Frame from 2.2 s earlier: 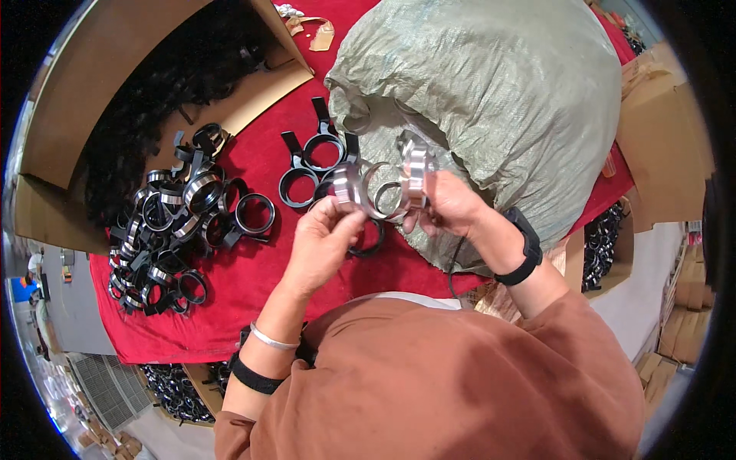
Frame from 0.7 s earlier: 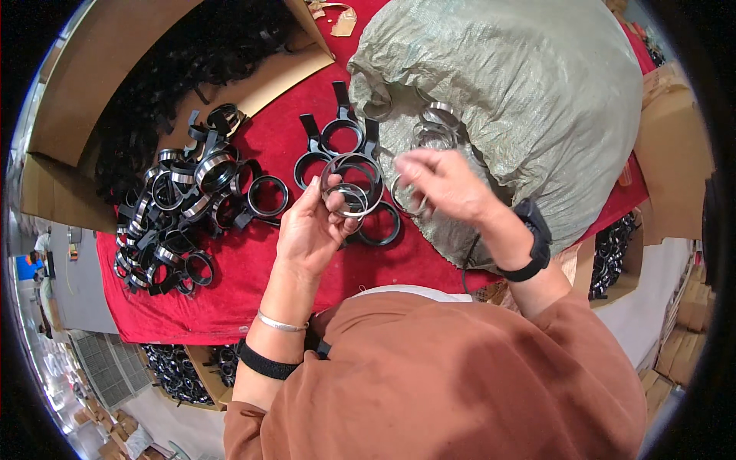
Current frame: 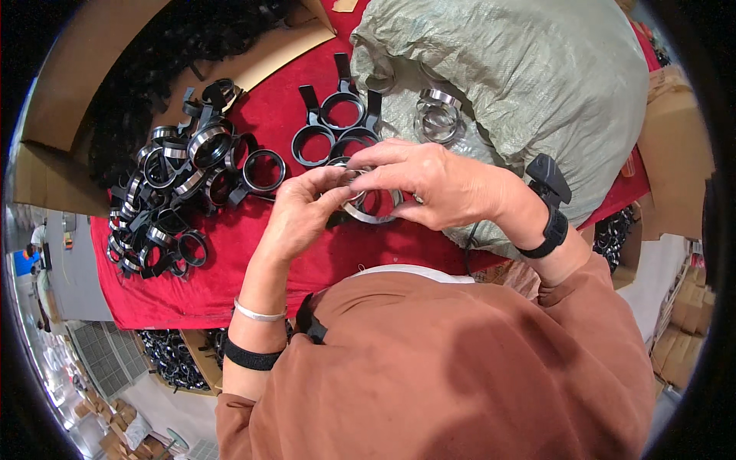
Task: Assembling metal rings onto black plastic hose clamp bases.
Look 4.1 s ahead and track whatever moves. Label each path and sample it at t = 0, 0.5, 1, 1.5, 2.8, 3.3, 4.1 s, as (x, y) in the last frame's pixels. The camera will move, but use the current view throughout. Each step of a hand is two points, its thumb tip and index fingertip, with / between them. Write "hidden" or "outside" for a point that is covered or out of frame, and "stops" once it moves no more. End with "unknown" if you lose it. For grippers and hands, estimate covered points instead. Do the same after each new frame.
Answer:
shiny metal ring: (373, 198) (361, 160) (423, 173) (411, 204) (321, 218) (311, 217) (163, 174)
shiny metal ring: (344, 179) (349, 177) (331, 179) hidden (280, 217) stops
shiny metal ring: (346, 175) (350, 174) (332, 167) hidden (305, 171) stops
black plastic clamp base: hidden hidden (340, 177) (334, 170) (305, 226) (311, 221) (163, 174)
left hand: (349, 189)/(352, 174) (344, 187)/(344, 175) (347, 217)/(343, 202) (335, 202)/(333, 195) (298, 263)/(297, 221) (297, 245)/(298, 232) (265, 225)/(270, 224)
right hand: (399, 211)/(362, 189) (370, 196)/(363, 132) (430, 201)/(442, 142) (420, 225)/(414, 175) (327, 251)/(305, 183) (316, 188)/(332, 188) (378, 226)/(370, 215)

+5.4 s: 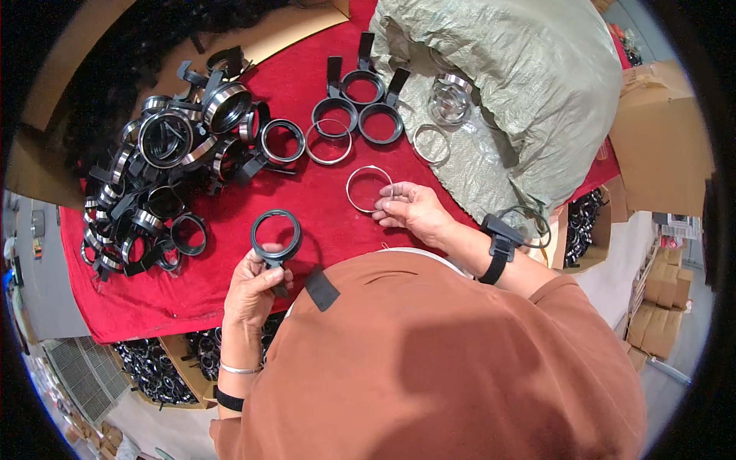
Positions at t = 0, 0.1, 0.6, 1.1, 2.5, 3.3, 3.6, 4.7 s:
shiny metal ring: (369, 189) (370, 192) (369, 203) (359, 192) (339, 232) (158, 197) (112, 188) (112, 188)
shiny metal ring: (329, 141) (329, 141) (329, 141) (329, 141) (329, 141) (343, 149) (386, 182) (377, 171)
black plastic clamp base: (276, 236) (281, 231) (296, 229) (294, 214) (346, 236) (119, 204) (111, 186) (111, 186)
black plastic clamp base: (381, 123) (381, 123) (381, 123) (381, 123) (381, 123) (381, 123) (381, 123) (312, 199)
left hand: (280, 271)/(276, 251) (273, 253)/(282, 239) (261, 231)/(289, 223) (261, 219)/(284, 204) (318, 235)/(328, 235) (132, 181)/(111, 167) (307, 216)/(300, 194) (323, 198)/(327, 198)
right hand: (380, 204)/(377, 201) (386, 213)/(385, 207) (389, 207)/(350, 193) (376, 205)/(350, 175) (320, 163)/(333, 200) (352, 178)/(352, 171) (385, 166)/(387, 150) (371, 202)/(377, 149)

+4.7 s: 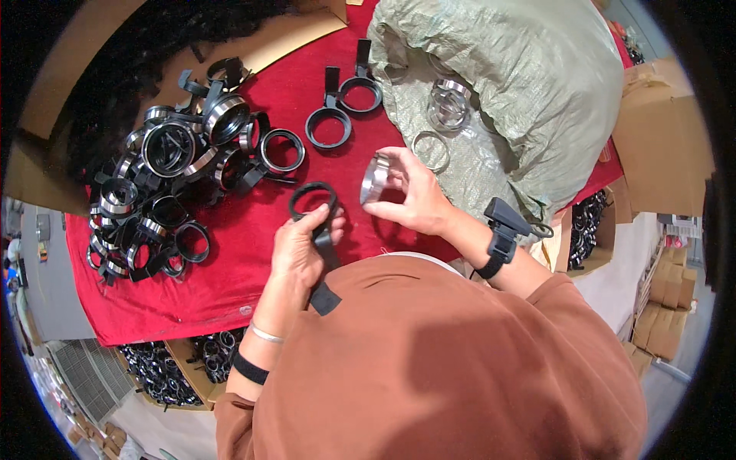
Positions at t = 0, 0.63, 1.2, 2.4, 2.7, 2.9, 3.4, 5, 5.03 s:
shiny metal ring: (376, 179) (350, 186) (353, 201) (332, 192) (329, 195) (335, 200) (141, 115) hidden hidden
shiny metal ring: (430, 152) (430, 152) (430, 152) (430, 152) (430, 152) (430, 152) hidden (406, 181) (406, 181)
black plastic clamp base: (314, 206) (292, 181) (312, 178) (326, 194) (329, 197) (340, 202) (148, 116) hidden hidden
black plastic clamp base: (360, 95) (360, 95) (360, 95) (360, 95) (360, 95) (360, 95) (360, 95) (312, 206) (313, 206)
left hand: (323, 207)/(327, 206) (324, 194)/(305, 188) (328, 199)/(322, 190) (296, 193)/(317, 175) (318, 196)/(318, 176) (325, 206)/(322, 189) (138, 123)/(127, 104) (315, 223)/(316, 225) (317, 223)/(317, 224)
right hand: (370, 211)/(376, 157) (366, 194)/(357, 188) (347, 189)/(328, 164) (342, 220)/(318, 150) (332, 218)/(326, 152) (343, 155)/(341, 174) (365, 117)/(365, 110) (427, 189)/(400, 164) (427, 189)/(399, 165)

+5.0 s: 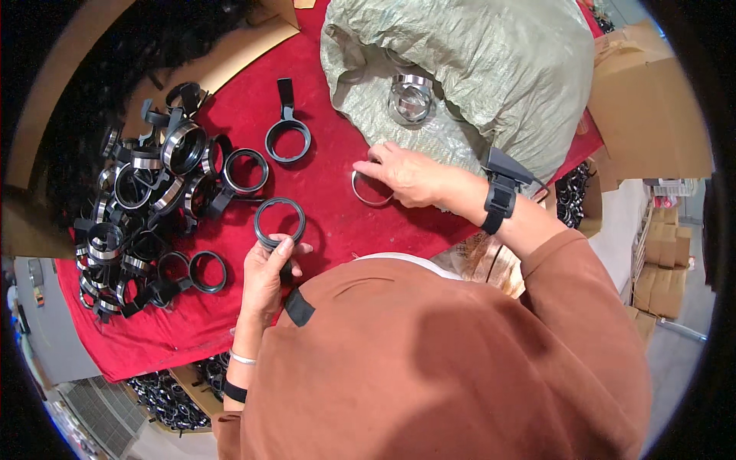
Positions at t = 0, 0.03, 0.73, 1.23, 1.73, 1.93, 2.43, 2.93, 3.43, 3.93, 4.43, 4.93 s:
shiny metal ring: (373, 184) (372, 184) (373, 178) (370, 186) (302, 219) (304, 221) (318, 243) hidden hidden hidden hidden hidden
black plastic clamp base: (279, 224) (281, 224) (285, 221) (294, 224) (292, 224) (294, 226) (317, 246) hidden hidden hidden hidden hidden
black plastic clamp base: (287, 140) (287, 140) (287, 140) (287, 140) (287, 140) (287, 140) (287, 140) (293, 139) (277, 172) (255, 179) stops
black clamp with metal ring: (245, 171) (245, 171) (245, 171) (245, 171) (245, 171) (245, 171) (245, 171) (245, 171) (226, 180) (215, 170) stops
left hand: (286, 240)/(288, 241) (287, 240)/(289, 240) (297, 240)/(296, 238) (264, 229)/(285, 211) (272, 225)/(284, 200) (280, 227)/(284, 202) (298, 247)/(305, 237) (95, 199)/(69, 185) (235, 255)/(201, 235) (218, 222)/(195, 207) (220, 227)/(200, 212) (221, 233)/(202, 215)
right hand: (397, 188)/(365, 167) (397, 188)/(365, 168) (379, 204)/(384, 156) (384, 202)/(355, 171) (319, 246)/(289, 187) (316, 247)/(287, 189) (302, 175)/(314, 210) (305, 163)/(306, 158) (299, 195)/(296, 193) (318, 191)/(308, 168) (287, 115)/(290, 97) (222, 110)/(230, 106)

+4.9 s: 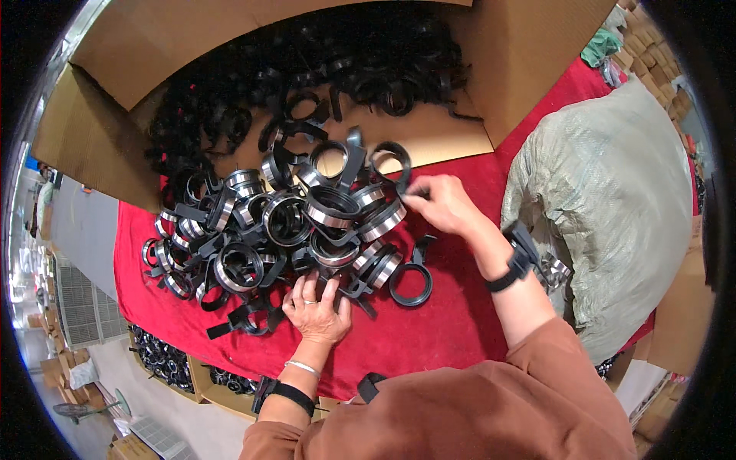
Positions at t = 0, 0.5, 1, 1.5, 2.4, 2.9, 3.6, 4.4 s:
black plastic clamp base: (390, 163) (426, 228) stops
black plastic clamp base: (354, 149) (354, 149) (354, 149) (474, 161) (474, 332) (585, 410) hidden hidden
left hand: (343, 299)/(336, 279) (341, 299)/(333, 277) (339, 299)/(330, 277) (342, 300)/(328, 276) (454, 334)/(449, 337) (454, 355)/(448, 359) (436, 346)/(434, 351) (371, 358)/(368, 354)
right hand: (409, 200)/(413, 195) (476, 270)/(477, 234) (403, 159)/(397, 159) (490, 176)/(471, 174) (490, 346)/(476, 342) (578, 415)/(577, 410) (498, 399)/(498, 394) (524, 301)/(537, 275)

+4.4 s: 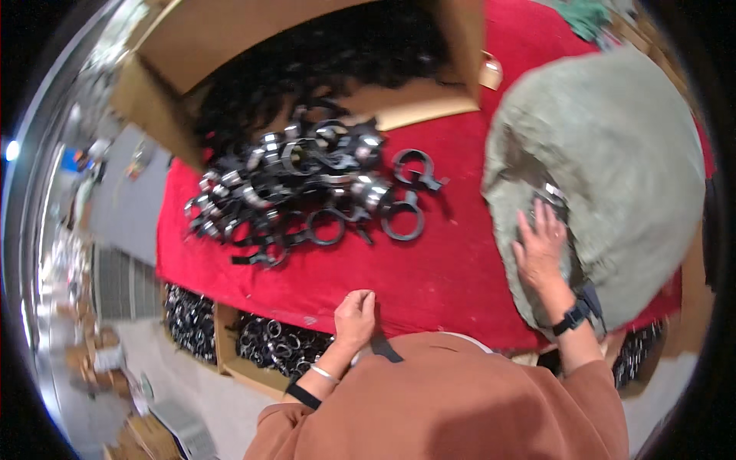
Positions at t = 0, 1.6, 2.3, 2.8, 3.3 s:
left hand: (370, 298)/(368, 295) (286, 304)/(294, 299) unknown
right hand: (518, 244)/(524, 212) (437, 298)/(436, 272) (440, 300)/(442, 275) (444, 294)/(441, 270) (447, 294)/(444, 270)

